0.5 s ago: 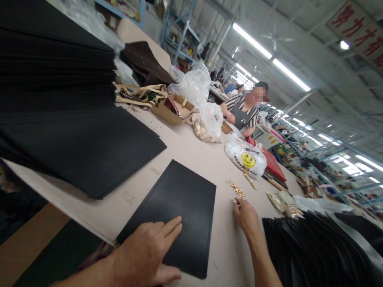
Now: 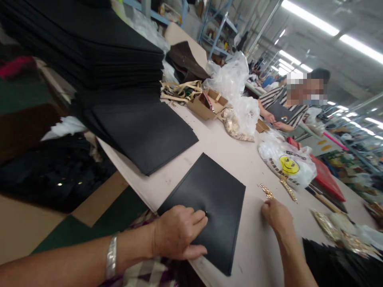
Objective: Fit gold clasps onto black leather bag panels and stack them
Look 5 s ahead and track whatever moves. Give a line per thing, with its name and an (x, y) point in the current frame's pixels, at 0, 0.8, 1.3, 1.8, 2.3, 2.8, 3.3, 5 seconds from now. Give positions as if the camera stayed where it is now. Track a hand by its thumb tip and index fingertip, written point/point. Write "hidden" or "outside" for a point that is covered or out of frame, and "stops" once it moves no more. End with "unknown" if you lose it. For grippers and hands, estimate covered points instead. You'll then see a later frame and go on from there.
black leather panel: (206, 209) (201, 205) (203, 199) (203, 199) (203, 199) (203, 199) (204, 200) (329, 219)
small gold clasp: (206, 213) (204, 213) (203, 212) (204, 212) (204, 211) (204, 215) (205, 214) (333, 232)
left hand: (204, 255)/(207, 224) (204, 253)/(200, 229) (199, 232)/(197, 230) (197, 233)/(200, 228) (204, 246)/(198, 230) (204, 250)/(198, 233) (203, 249)/(198, 232) unknown
right hand: (266, 205)/(263, 206) (222, 166)/(220, 158) (226, 154)/(223, 150) (226, 162)/(223, 163) (229, 160)/(227, 159) (209, 208)/(209, 210) (207, 213)/(206, 218) outside

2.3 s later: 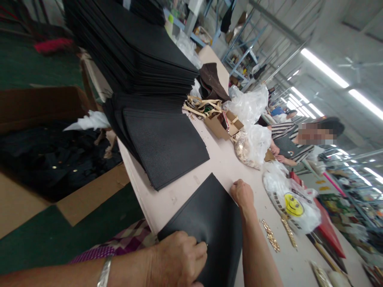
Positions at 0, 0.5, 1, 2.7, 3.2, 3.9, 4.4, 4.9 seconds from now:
black leather panel: (206, 227) (206, 227) (208, 229) outside hidden hidden hidden hidden
small gold clasp: (207, 244) (206, 249) (207, 247) outside hidden hidden hidden hidden
right hand: (236, 186)/(234, 185) (213, 241)/(211, 242) (209, 246)/(207, 253) outside unknown

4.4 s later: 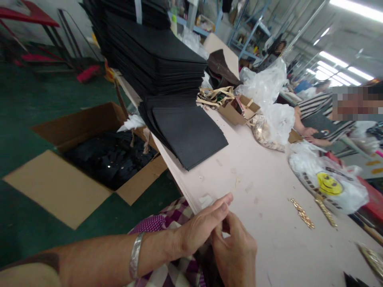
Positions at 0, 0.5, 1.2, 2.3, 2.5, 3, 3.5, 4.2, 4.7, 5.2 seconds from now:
black leather panel: (191, 136) (191, 136) (191, 136) (191, 136) (191, 136) (191, 136) (195, 183) (196, 188) (223, 205) (250, 222)
left hand: (225, 204)/(231, 197) (207, 180)/(221, 183) (206, 187)/(217, 179) (207, 189)/(218, 180) (205, 187)/(215, 181) (168, 164)/(172, 159) (173, 173)/(175, 179) (175, 183)/(176, 198) unknown
right hand: (220, 217)/(218, 214) (210, 204)/(207, 195) (208, 203)/(206, 200) (205, 205)/(206, 201) (201, 199)/(200, 202) (191, 159)/(190, 159) (192, 195)/(191, 201) (184, 181)/(188, 185) unknown

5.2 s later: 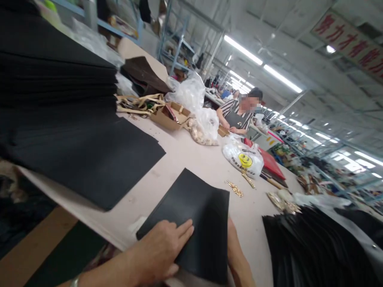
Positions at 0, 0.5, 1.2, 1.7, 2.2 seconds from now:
left hand: (170, 262)/(194, 229) (174, 278)/(191, 232) (186, 279)/(190, 236) (187, 278)/(186, 241) (186, 276)/(183, 242)
right hand: (219, 218)/(218, 213) (243, 198)/(241, 196) (221, 205)/(220, 208) (190, 229)/(192, 232) (190, 229)/(189, 235)

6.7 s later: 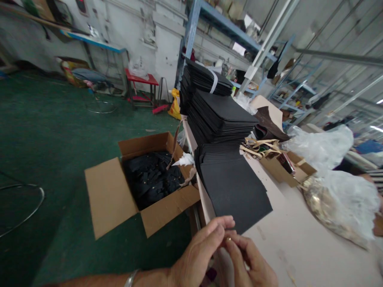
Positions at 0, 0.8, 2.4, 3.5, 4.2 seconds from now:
black leather panel: (238, 193) (239, 259) outside outside outside
small gold clasp: (229, 238) (238, 256) hidden hidden outside
left hand: (217, 223)/(230, 220) (224, 236)/(226, 237) outside outside outside
right hand: (232, 239)/(227, 238) (240, 254)/(236, 260) outside outside outside

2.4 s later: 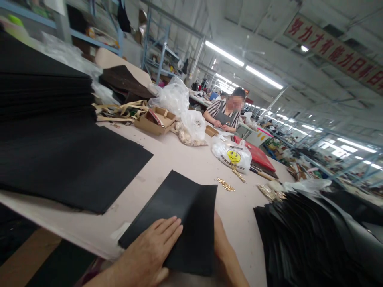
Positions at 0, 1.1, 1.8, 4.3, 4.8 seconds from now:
black leather panel: (178, 222) (177, 222) (177, 222) (212, 188) outside
left hand: (151, 267)/(185, 230) (180, 278)/(181, 233) (178, 279)/(177, 243) unknown
right hand: (203, 211)/(200, 205) (236, 190)/(236, 192) (178, 228)/(177, 235) (252, 195)/(245, 195) outside

